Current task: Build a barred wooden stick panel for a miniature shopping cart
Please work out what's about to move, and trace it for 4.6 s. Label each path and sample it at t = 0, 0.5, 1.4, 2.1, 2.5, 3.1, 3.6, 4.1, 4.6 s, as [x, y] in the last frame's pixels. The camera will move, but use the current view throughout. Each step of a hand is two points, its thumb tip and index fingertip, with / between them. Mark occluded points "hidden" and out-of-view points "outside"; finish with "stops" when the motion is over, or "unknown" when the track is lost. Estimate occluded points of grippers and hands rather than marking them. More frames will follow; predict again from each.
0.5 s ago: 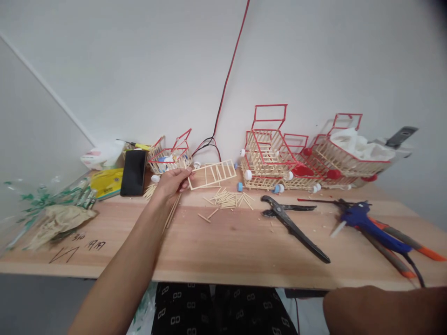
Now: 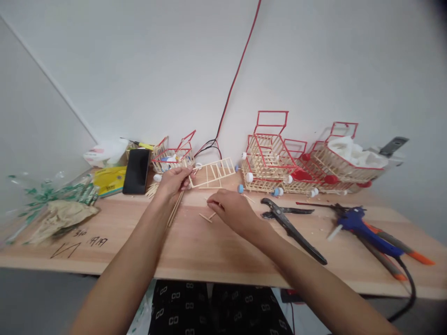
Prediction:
barred wooden stick panel: [212, 173] [212, 173] [214, 177] [214, 178] [218, 187] [218, 188] [218, 185] [221, 182] [222, 183]
short wooden stick: hidden hidden [216, 177] [215, 178] [224, 206] [221, 224] stops
short wooden stick: [212, 215] [212, 215] [212, 215] [212, 215] [212, 215] [215, 213] [223, 196] [221, 183] [221, 184]
left hand: [197, 167]/[194, 176] [196, 167]/[194, 177] [200, 169]/[200, 179] [199, 170]/[199, 180] [203, 177]/[201, 185] [207, 178]/[202, 186] [204, 176]/[201, 183] [209, 175]/[205, 183] [210, 177]/[207, 184]
right hand: [212, 204]/[211, 209] [212, 201]/[211, 202] [215, 176]/[216, 179] [216, 178]/[218, 183] [229, 204]/[229, 209] [221, 212]/[216, 212] [225, 196]/[225, 199] [223, 184]/[224, 188] [223, 185]/[224, 188]

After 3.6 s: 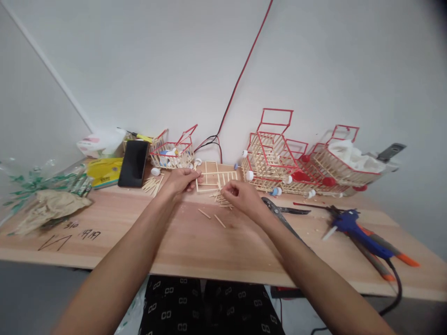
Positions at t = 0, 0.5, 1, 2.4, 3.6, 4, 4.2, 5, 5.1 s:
short wooden stick: [221, 193] [219, 180] [220, 181] hidden hidden hidden hidden hidden hidden
short wooden stick: hidden hidden hidden hidden hidden hidden [223, 195] [227, 183] [227, 182]
left hand: [203, 172]/[200, 179] [208, 171]/[204, 179] [209, 173]/[206, 180] [200, 165]/[198, 173] [202, 168]/[199, 176] [202, 168]/[199, 176] [202, 167]/[199, 175] [212, 174]/[208, 181] [216, 176]/[211, 183]
right hand: [223, 193]/[224, 196] [222, 181]/[223, 185] [222, 182]/[222, 185] [221, 193]/[218, 192] [233, 193]/[227, 194] [228, 198]/[221, 197] [223, 194]/[221, 196] [228, 183]/[230, 185] [226, 183]/[229, 184]

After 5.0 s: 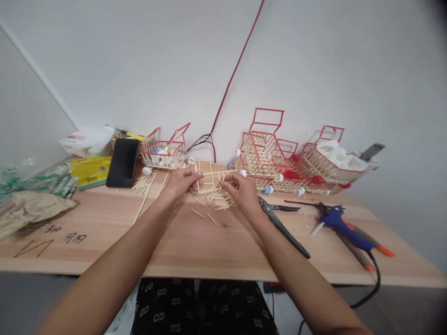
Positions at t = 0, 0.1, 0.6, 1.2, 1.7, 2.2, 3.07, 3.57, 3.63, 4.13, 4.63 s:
barred wooden stick panel: [217, 181] [219, 182] [219, 184] [218, 184] [213, 185] [213, 188] [210, 191] stops
blue hot glue gun: [337, 220] [337, 220] [337, 220] [337, 220] [337, 220] [337, 220] [337, 220] [337, 220] [337, 220] [337, 218] [359, 183]
short wooden stick: [221, 182] [221, 182] [219, 185] [219, 185] [227, 180] [237, 175] [219, 180] [202, 165] [204, 164] [211, 172] [211, 175]
left hand: [206, 173]/[202, 181] [209, 175]/[204, 182] [209, 176]/[207, 184] [211, 176]/[207, 184] [204, 176]/[198, 182] [200, 183]/[193, 188] [223, 187]/[220, 182] [205, 163]/[203, 167] [206, 165]/[205, 168] [213, 173]/[213, 176] [212, 175]/[213, 178]
right hand: [221, 182]/[223, 184] [220, 182]/[223, 183] [221, 185]/[222, 185] [221, 184]/[221, 185] [228, 179]/[228, 181] [239, 171]/[239, 174] [222, 182]/[221, 186] [336, 214]/[335, 207] [344, 224]/[345, 217] [340, 228]/[345, 223] [338, 192]/[332, 195]

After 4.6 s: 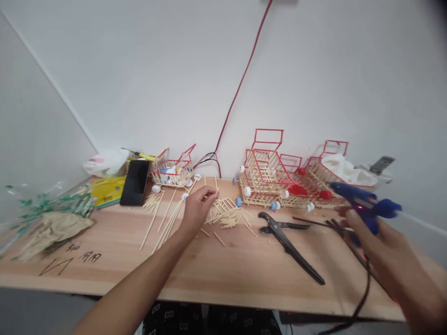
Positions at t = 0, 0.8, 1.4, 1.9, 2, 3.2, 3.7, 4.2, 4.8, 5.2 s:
blue hot glue gun: [363, 204] [247, 192] [246, 191] [246, 191] [246, 192] [246, 194] hidden hidden [245, 195] [248, 193]
right hand: [345, 211]/[341, 213] [245, 202]/[241, 218] [244, 203]/[248, 226] stops

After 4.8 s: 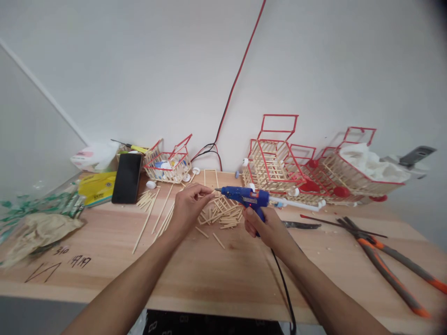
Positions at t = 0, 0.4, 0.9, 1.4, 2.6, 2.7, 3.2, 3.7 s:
blue hot glue gun: [249, 199] [252, 197] [253, 209] [353, 240] [254, 228] stops
short wooden stick: [213, 192] [212, 191] [204, 182] [209, 186] [212, 196] stops
left hand: [213, 194]/[213, 195] [212, 194]/[213, 194] [204, 185]/[203, 183] [213, 191]/[209, 191] [213, 194]/[212, 199] stops
right hand: [245, 208]/[252, 230] [246, 206]/[253, 228] [246, 222]/[250, 214] [342, 249]/[335, 247] [248, 237]/[247, 255] [248, 236]/[247, 255] [247, 235]/[245, 248] [245, 235]/[246, 249]

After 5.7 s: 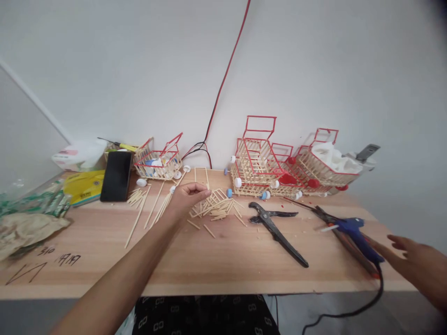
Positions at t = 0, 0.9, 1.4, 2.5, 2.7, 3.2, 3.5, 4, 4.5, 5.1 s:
barred wooden stick panel: [210, 202] [210, 202] [210, 202] [208, 202] [207, 201] [210, 196] [206, 198] [207, 199] [208, 191] [211, 188]
short wooden stick: [208, 188] [215, 198] [217, 201] [224, 194] [223, 194] [214, 195] [214, 198] [218, 195] [216, 194] [216, 192]
left hand: [213, 193]/[208, 193] [221, 204]/[211, 206] [221, 208]/[211, 210] [194, 200]/[193, 203] [193, 198]/[194, 201] [200, 191]/[203, 192] [196, 194]/[198, 187] [203, 201]/[196, 187] [204, 190]/[200, 187] [207, 187]/[205, 184]
right hand: [365, 232]/[376, 239] [215, 202]/[218, 203] [217, 209]/[219, 208] [221, 198]/[225, 199] [221, 198]/[224, 199] [215, 198]/[216, 198] [214, 200]/[215, 199] [218, 197]/[219, 199] [217, 198]/[217, 198] [219, 194]/[219, 195]

